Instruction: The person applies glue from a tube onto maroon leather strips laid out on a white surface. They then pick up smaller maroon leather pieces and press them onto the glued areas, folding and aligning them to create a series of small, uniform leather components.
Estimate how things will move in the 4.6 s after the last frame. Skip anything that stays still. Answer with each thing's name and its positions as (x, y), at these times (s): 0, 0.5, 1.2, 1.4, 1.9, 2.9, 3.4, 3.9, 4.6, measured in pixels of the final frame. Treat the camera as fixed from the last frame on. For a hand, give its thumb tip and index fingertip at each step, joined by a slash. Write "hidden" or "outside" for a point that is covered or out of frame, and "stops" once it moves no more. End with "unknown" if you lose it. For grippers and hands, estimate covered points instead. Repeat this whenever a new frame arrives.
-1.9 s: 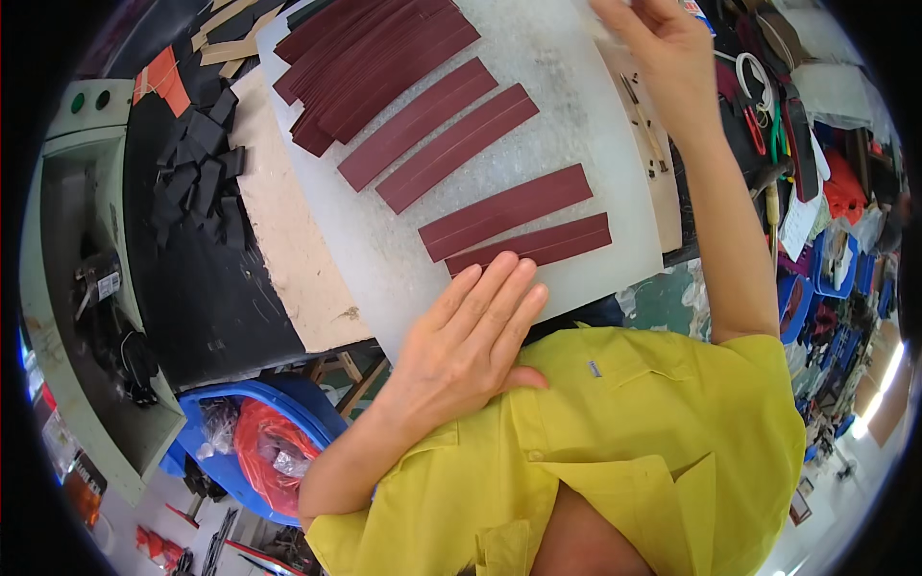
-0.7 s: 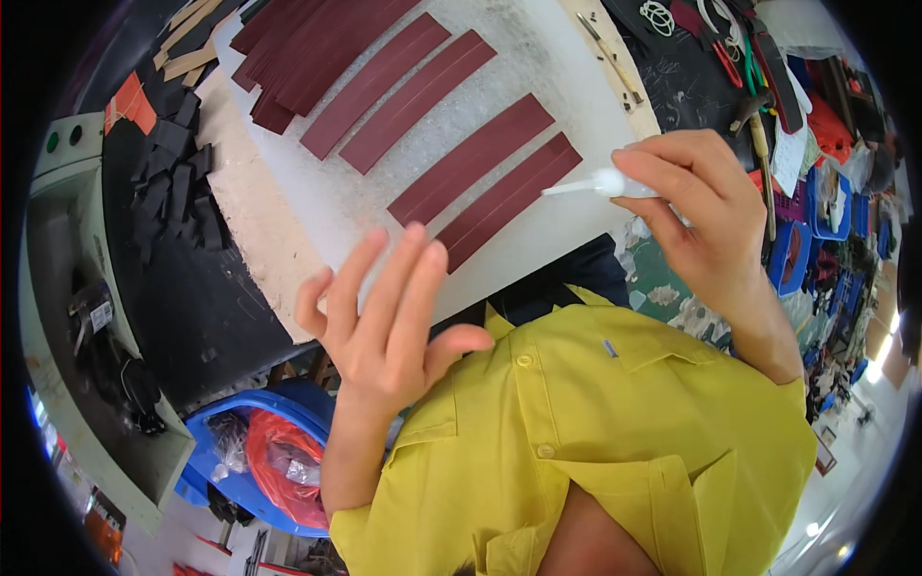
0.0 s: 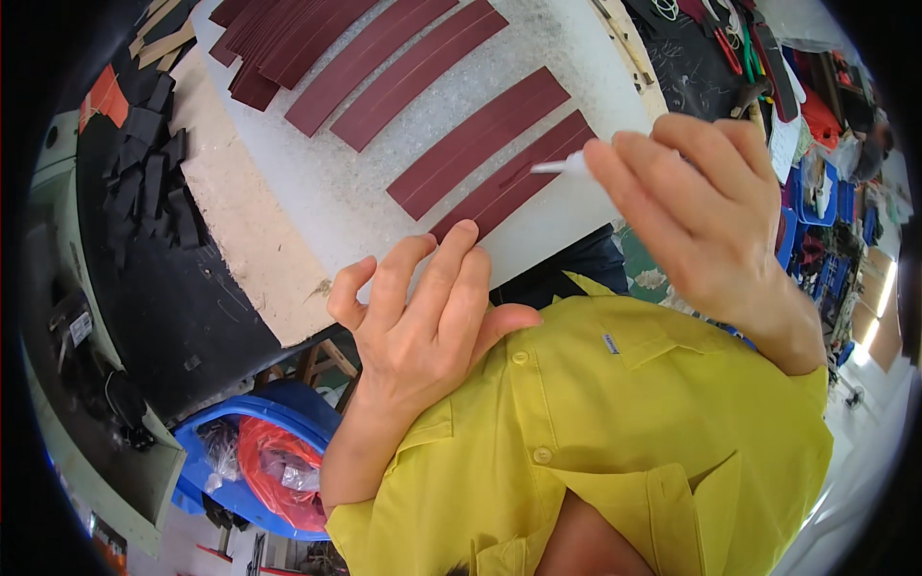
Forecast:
white glue bottle with nozzle: (581, 166) (556, 174) (541, 136) (553, 117) (520, 66) (404, 30) outside hidden hidden
maroon leather strip: (511, 176) (512, 176) (517, 186) (517, 186) (517, 186) (517, 186) (517, 186) (517, 186) (529, 198)
left hand: (537, 307)/(465, 251) (533, 303)/(466, 254) (532, 298)/(440, 215) (527, 287)/(435, 209) (516, 283)/(416, 194) (432, 171)/(337, 123) (420, 168)/(336, 126) (446, 251)/(428, 234) (476, 253)/(474, 246)
right hand: (635, 213)/(602, 145) (618, 231)/(576, 163) (597, 180)/(558, 116) (606, 170)/(570, 105) (588, 100)/(541, 49) (475, 41)/(417, 5) outside outside (575, 197)/(578, 175)

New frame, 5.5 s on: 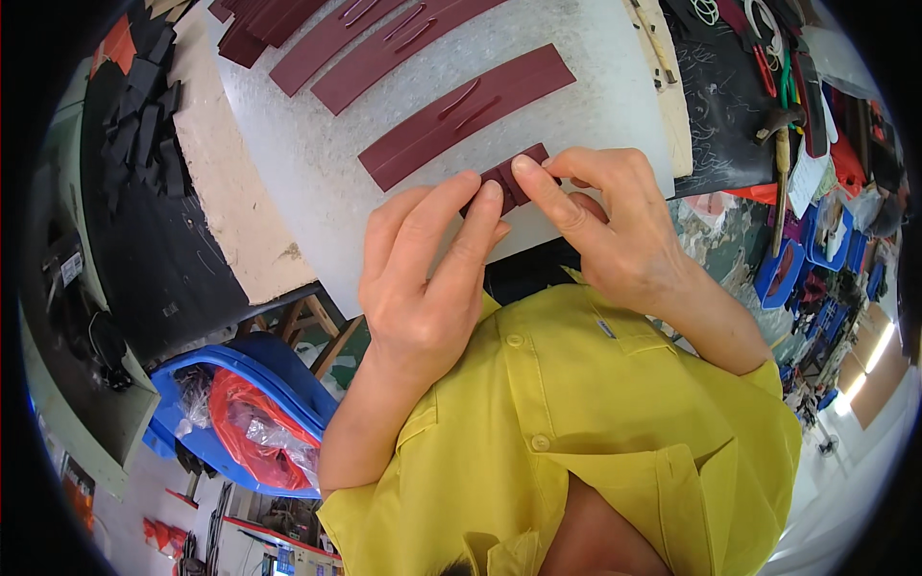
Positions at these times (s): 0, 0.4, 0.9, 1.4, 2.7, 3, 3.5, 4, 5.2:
maroon leather strip: (403, 39) (403, 39) (403, 39) (403, 39) (403, 39) (409, 30) (416, 56) (431, 52) (417, 44)
maroon leather strip: (343, 26) (343, 26) (343, 26) (343, 26) (343, 26) (343, 26) (343, 26) (343, 26) (370, 15)
left hand: (487, 230)/(492, 186) (500, 231)/(486, 186) (436, 196)/(406, 159) (430, 149)/(407, 140) (434, 172)/(439, 123) (361, 120)/(351, 84) (384, 99)/(358, 75) (405, 108)/(408, 57) (311, 93)/(289, 69)
right hand: (568, 210)/(517, 167) (557, 222)/(522, 168) (564, 99)/(535, 55) (512, 89)/(514, 60) (537, 161)/(474, 100) (511, 13)/outside (496, 30)/(490, 4) (529, 89)/(454, 34) outside

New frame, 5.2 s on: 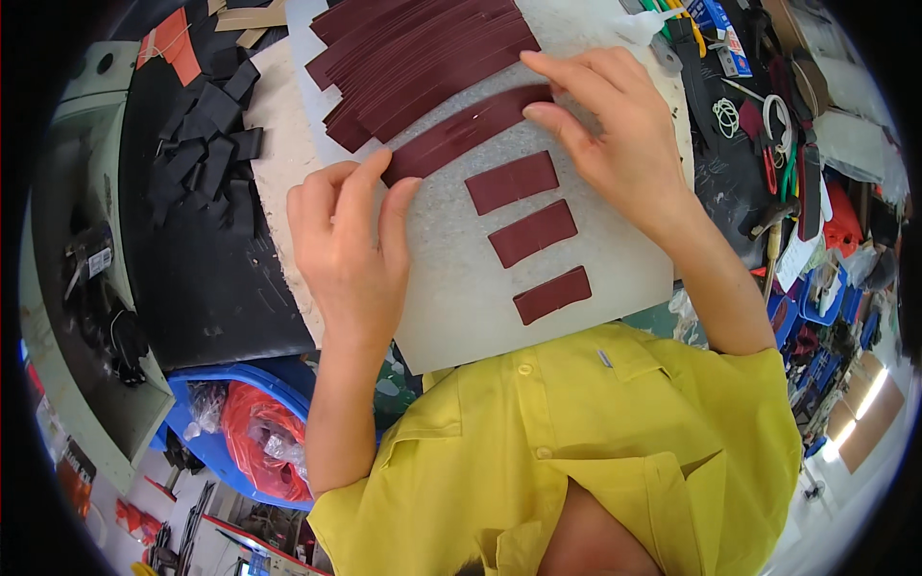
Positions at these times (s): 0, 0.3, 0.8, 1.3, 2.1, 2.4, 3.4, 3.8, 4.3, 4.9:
maroon leather strip: (465, 131) (473, 140) (481, 137) (482, 138) (483, 139) (491, 135) hidden hidden hidden hidden
maroon leather strip: hidden hidden hidden hidden hidden hidden hidden (488, 218) (519, 267) (563, 313)
maroon leather strip: hidden hidden hidden hidden hidden hidden hidden hidden (531, 250) (595, 274)
maroon leather strip: hidden hidden hidden hidden hidden hidden hidden (499, 160) (514, 160) (493, 186)
left hand: (401, 185)/(388, 162) (422, 171)/(402, 159) (460, 181)/(463, 141) (459, 182)/(465, 141) (441, 178)/(465, 139) (447, 143)/(460, 103) (231, 256)/(211, 229) (221, 249)/(194, 236) (451, 217)/(466, 181) (561, 369)/(557, 286)
right hand: (540, 107)/(535, 80) (537, 116)/(532, 96) (561, 169)/(491, 123) (563, 169)/(486, 125) (537, 162)/(500, 128) (579, 255)/(588, 223) (425, 144)/(412, 77) (541, 243)/(524, 200) (574, 291)/(555, 268) (602, 313)/(588, 300)

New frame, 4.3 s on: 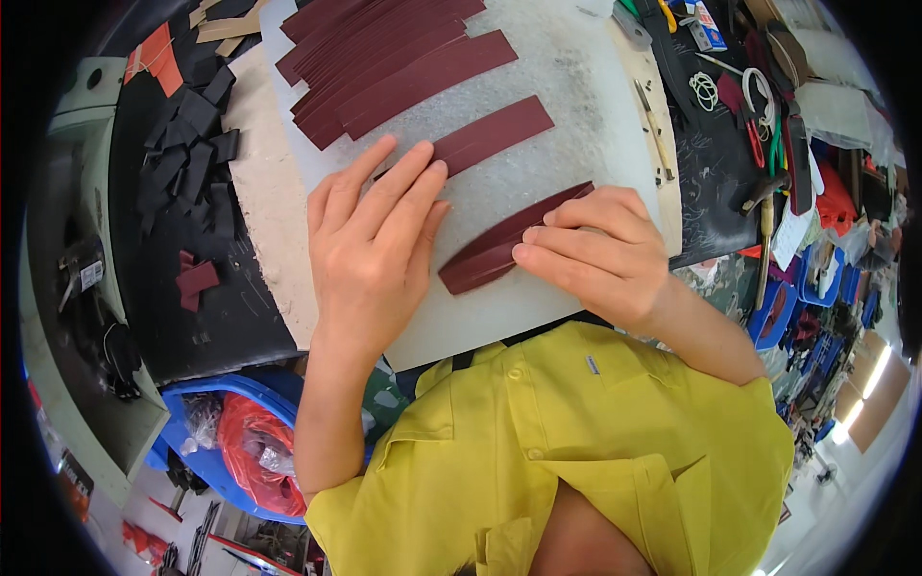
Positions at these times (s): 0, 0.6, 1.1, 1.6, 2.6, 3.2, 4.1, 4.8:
white glue bottle with nozzle: (595, 6) (595, 6) (595, 6) (595, 6) (611, 255) (587, 258) (598, 229) (547, 189)
maroon leather strip: (498, 251) (548, 296) (535, 256) (551, 246) (536, 247) (534, 245) (534, 249) (527, 258)
maroon leather strip: (507, 229) (577, 249) (468, 219) (500, 206) (500, 206) (500, 206) (500, 206) (491, 209)
maroon leather strip: (483, 138) (463, 169) stops
maroon leather strip: (428, 81) (428, 81) (428, 81) (432, 121) (427, 128) stops
left hand: (425, 204)/(437, 165) (549, 355)/(539, 267) (504, 298)/(501, 259) (511, 262)/(450, 159) (536, 402)/(488, 320) (537, 386)/(489, 310) (538, 401)/(491, 314) (516, 352)/(453, 259)
right hand: (558, 273)/(535, 247) (590, 294)/(573, 278) (537, 209)/(508, 200) (580, 0)/outside (642, 265)/(627, 237) (618, 294)/(599, 253) (636, 268)/(616, 218) (596, 236)/(568, 184)

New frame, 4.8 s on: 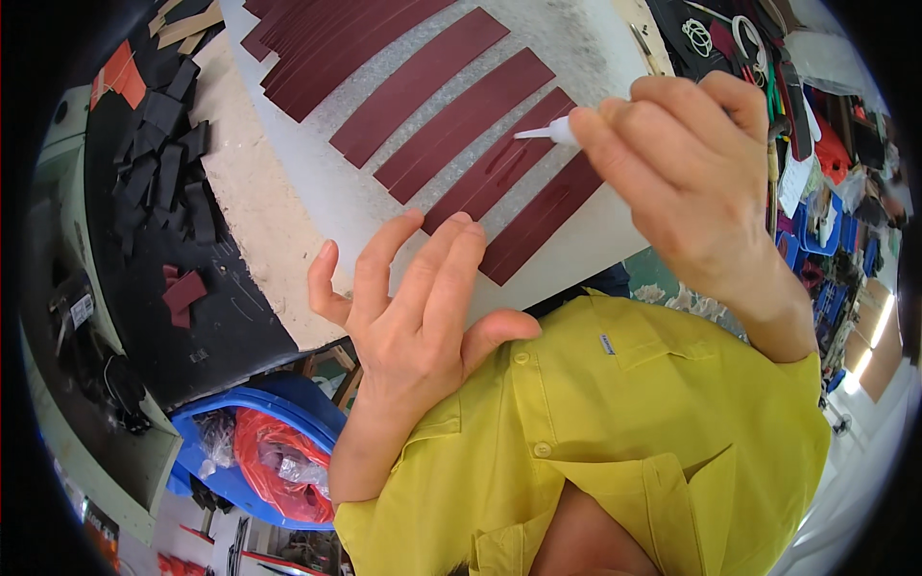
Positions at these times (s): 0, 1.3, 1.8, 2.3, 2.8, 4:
white glue bottle with nozzle: (566, 130) (444, 67) outside hidden hidden hidden
maroon leather strip: (543, 216) (543, 216) (543, 216) (562, 203) (560, 244) (561, 232)
left hand: (544, 321)/(461, 225) (494, 227)/(399, 149) (454, 224)/(416, 197) (501, 275)/(485, 242) (524, 264)/(525, 261) (575, 301)/(527, 254)
right hand: (619, 183)/(586, 125) (516, 84)/(476, 42) outside (614, 165)/(613, 133) (590, 241)/(596, 217) (580, 291)/(565, 256)

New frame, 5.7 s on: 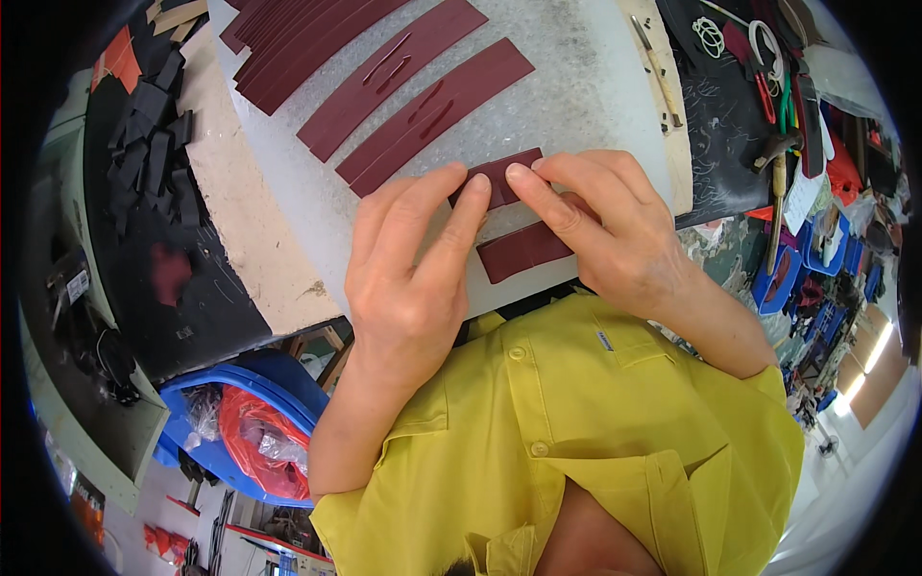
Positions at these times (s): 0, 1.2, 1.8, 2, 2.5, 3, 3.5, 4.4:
maroon leather strip: (432, 114) (447, 122) (463, 124) (462, 125) (466, 123) (453, 129) stops
left hand: (461, 223)/(476, 181) (382, 186)/(360, 173) (431, 178)/(440, 130) (425, 178)/(441, 130) (431, 189)/(434, 136) (356, 153)/(352, 110) (366, 120)/(338, 102) (374, 131)/(378, 77)
right hand: (563, 226)/(525, 171) (535, 95)/(521, 73) (544, 153)/(476, 112) (547, 153)/(473, 115) (539, 164)/(480, 118) (498, 64)/(466, 41) (458, 42)/(430, 9) (508, 100)/(403, 58)

